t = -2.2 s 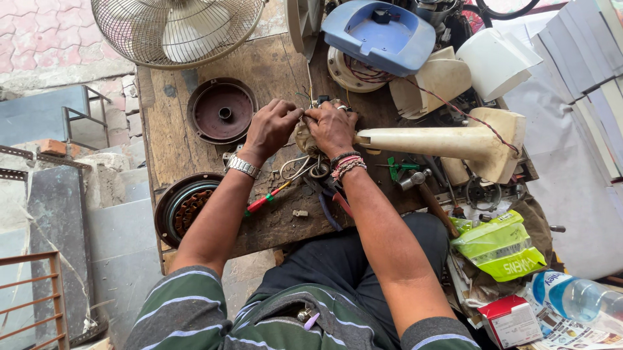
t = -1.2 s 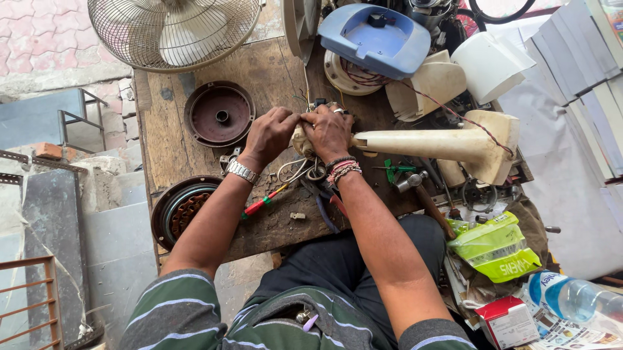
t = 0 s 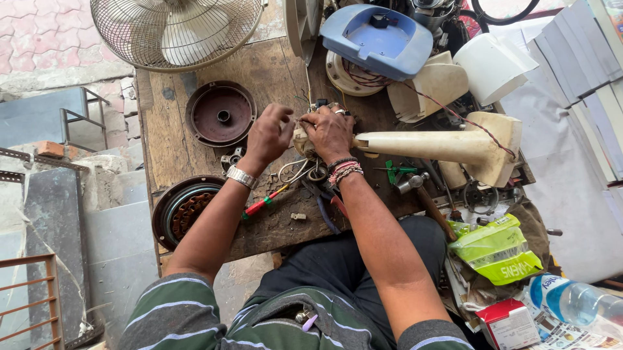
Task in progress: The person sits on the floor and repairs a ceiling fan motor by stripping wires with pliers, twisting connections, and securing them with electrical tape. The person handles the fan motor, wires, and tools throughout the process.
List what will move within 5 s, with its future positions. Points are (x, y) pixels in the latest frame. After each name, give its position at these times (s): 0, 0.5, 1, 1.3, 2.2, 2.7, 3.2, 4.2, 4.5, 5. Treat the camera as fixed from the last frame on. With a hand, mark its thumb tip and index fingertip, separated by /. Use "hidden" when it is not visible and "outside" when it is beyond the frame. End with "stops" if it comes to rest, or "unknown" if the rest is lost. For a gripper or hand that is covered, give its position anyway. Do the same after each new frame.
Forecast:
left hand: (293, 121)/(290, 119) (290, 116)/(293, 125) (298, 122)/(290, 125) (293, 115)/(293, 129) (288, 121)/(289, 130) (280, 125)/(281, 131) (295, 109)/(291, 106) (294, 109)/(291, 107) (291, 108)/(287, 114) (280, 102)/(279, 114)
right hand: (300, 123)/(303, 120) (299, 124)/(302, 121) (301, 124)/(302, 120) (301, 124)/(303, 120) (298, 125)/(301, 122) (306, 134)/(309, 111) (336, 208)/(338, 194) (334, 200)/(335, 192) stops

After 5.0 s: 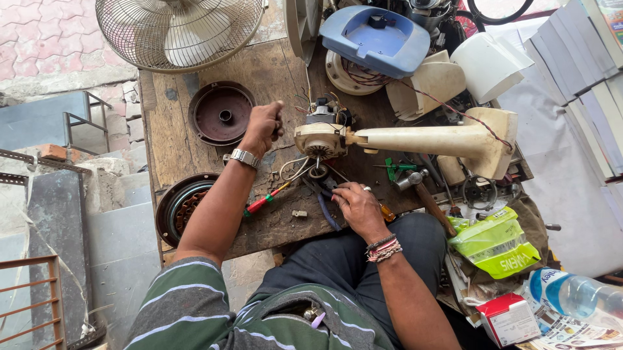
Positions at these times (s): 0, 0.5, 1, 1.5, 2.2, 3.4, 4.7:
cream fan stand with motor and wires: (413, 140) (413, 140) (413, 140) (413, 140) (413, 140) (413, 140) (379, 131)
left hand: (280, 103)/(280, 114) (288, 108)/(288, 103) (302, 99)/(302, 97) (296, 104)/(295, 102) (303, 97)/(301, 102) (285, 110)/(289, 114) (293, 136)/(277, 126)
right hand: (334, 198)/(335, 193) (333, 200)/(335, 193) (333, 199)/(334, 193) (333, 200)/(334, 194) (333, 199)/(335, 194) (363, 175)/(364, 171) (421, 170)/(472, 163)

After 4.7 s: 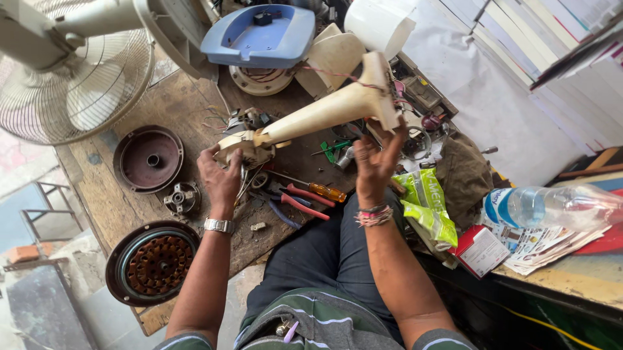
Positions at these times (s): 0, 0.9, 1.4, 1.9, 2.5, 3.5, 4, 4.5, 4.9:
cream fan stand with motor and wires: (311, 119) (289, 120) (294, 124) (311, 119) (343, 116) (348, 115) (349, 118) stops
left hand: (239, 152)/(221, 149) (213, 150)/(198, 141) (216, 153)/(199, 140) (231, 154)/(208, 143) (247, 143)/(234, 137) (250, 116)/(250, 116) (248, 121)/(246, 121) (198, 108)/(203, 113) (232, 116)/(230, 119)
right hand: (360, 140)/(403, 116) (314, 159)/(359, 129) (320, 162)/(375, 138) (345, 148)/(397, 126) (345, 151)/(352, 139) (262, 117)/(267, 91) (257, 121)/(261, 120) (265, 108)/(267, 109) (266, 105)/(268, 106)

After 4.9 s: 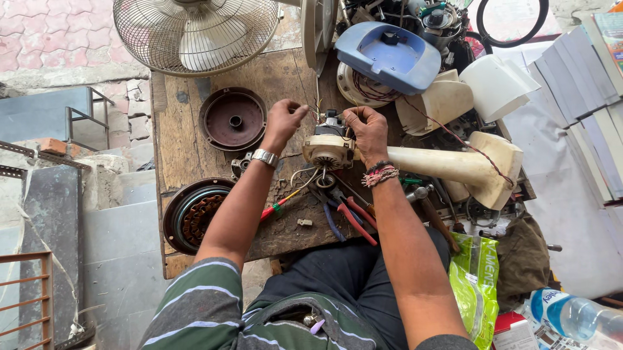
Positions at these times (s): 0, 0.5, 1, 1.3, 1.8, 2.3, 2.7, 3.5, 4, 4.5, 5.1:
left hand: (305, 108)/(301, 109) (312, 102)/(303, 105) (268, 96)/(268, 100) (286, 103)/(282, 107) (299, 103)/(294, 101) (317, 108)/(318, 111) (320, 117)/(320, 116) (313, 112)/(314, 111) (315, 111)/(313, 113) (318, 112)/(315, 112) (309, 116)/(310, 122)
right hand: (345, 112)/(345, 114) (344, 111)/(344, 113) (343, 111)/(343, 113) (344, 110)/(344, 114) (342, 110)/(343, 114) (341, 109)/(342, 113) (331, 113)/(334, 114) (322, 114)/(323, 114) (319, 118)/(321, 113) (321, 119)/(323, 115) (317, 121)/(318, 116)

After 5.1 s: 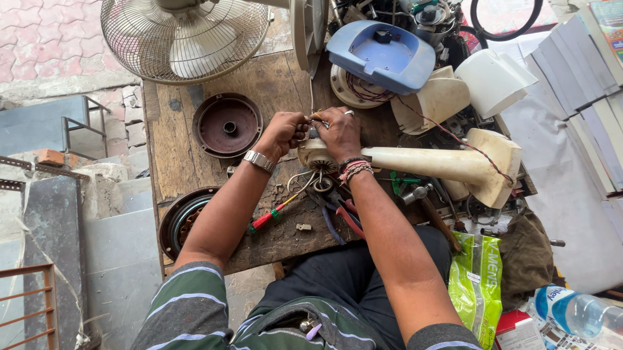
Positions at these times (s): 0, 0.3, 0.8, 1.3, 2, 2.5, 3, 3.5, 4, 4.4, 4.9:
left hand: (305, 117)/(306, 123) (305, 116)/(307, 118) (308, 122)/(311, 117) (310, 119)/(307, 122) (311, 120)/(310, 118) (312, 123)/(313, 115) (317, 119)/(316, 115) (316, 116)/(316, 114) (312, 117)/(312, 119) (310, 122)/(310, 122) (308, 126)/(307, 126)
right hand: (313, 122)/(314, 117) (315, 122)/(315, 118) (313, 121)/(315, 118) (314, 124)/(316, 120) (314, 124)/(318, 118) (319, 115)/(319, 114) (322, 114)/(323, 112) (324, 113)/(323, 110) (317, 123)/(318, 115) stops

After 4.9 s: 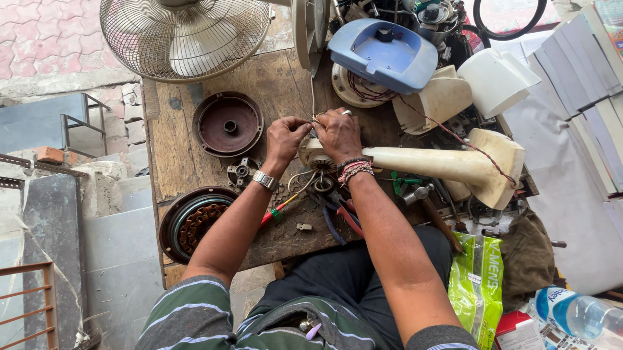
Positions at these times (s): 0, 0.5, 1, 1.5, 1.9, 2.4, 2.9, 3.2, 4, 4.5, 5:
left hand: (309, 125)/(307, 125) (298, 122)/(305, 119) (308, 122)/(304, 122) (302, 123)/(302, 120) (305, 123)/(306, 127) (304, 125)/(304, 121) (302, 117)/(301, 121) (307, 124)/(305, 119) (305, 126)/(305, 121) (302, 113)/(301, 130) (308, 123)/(307, 120)

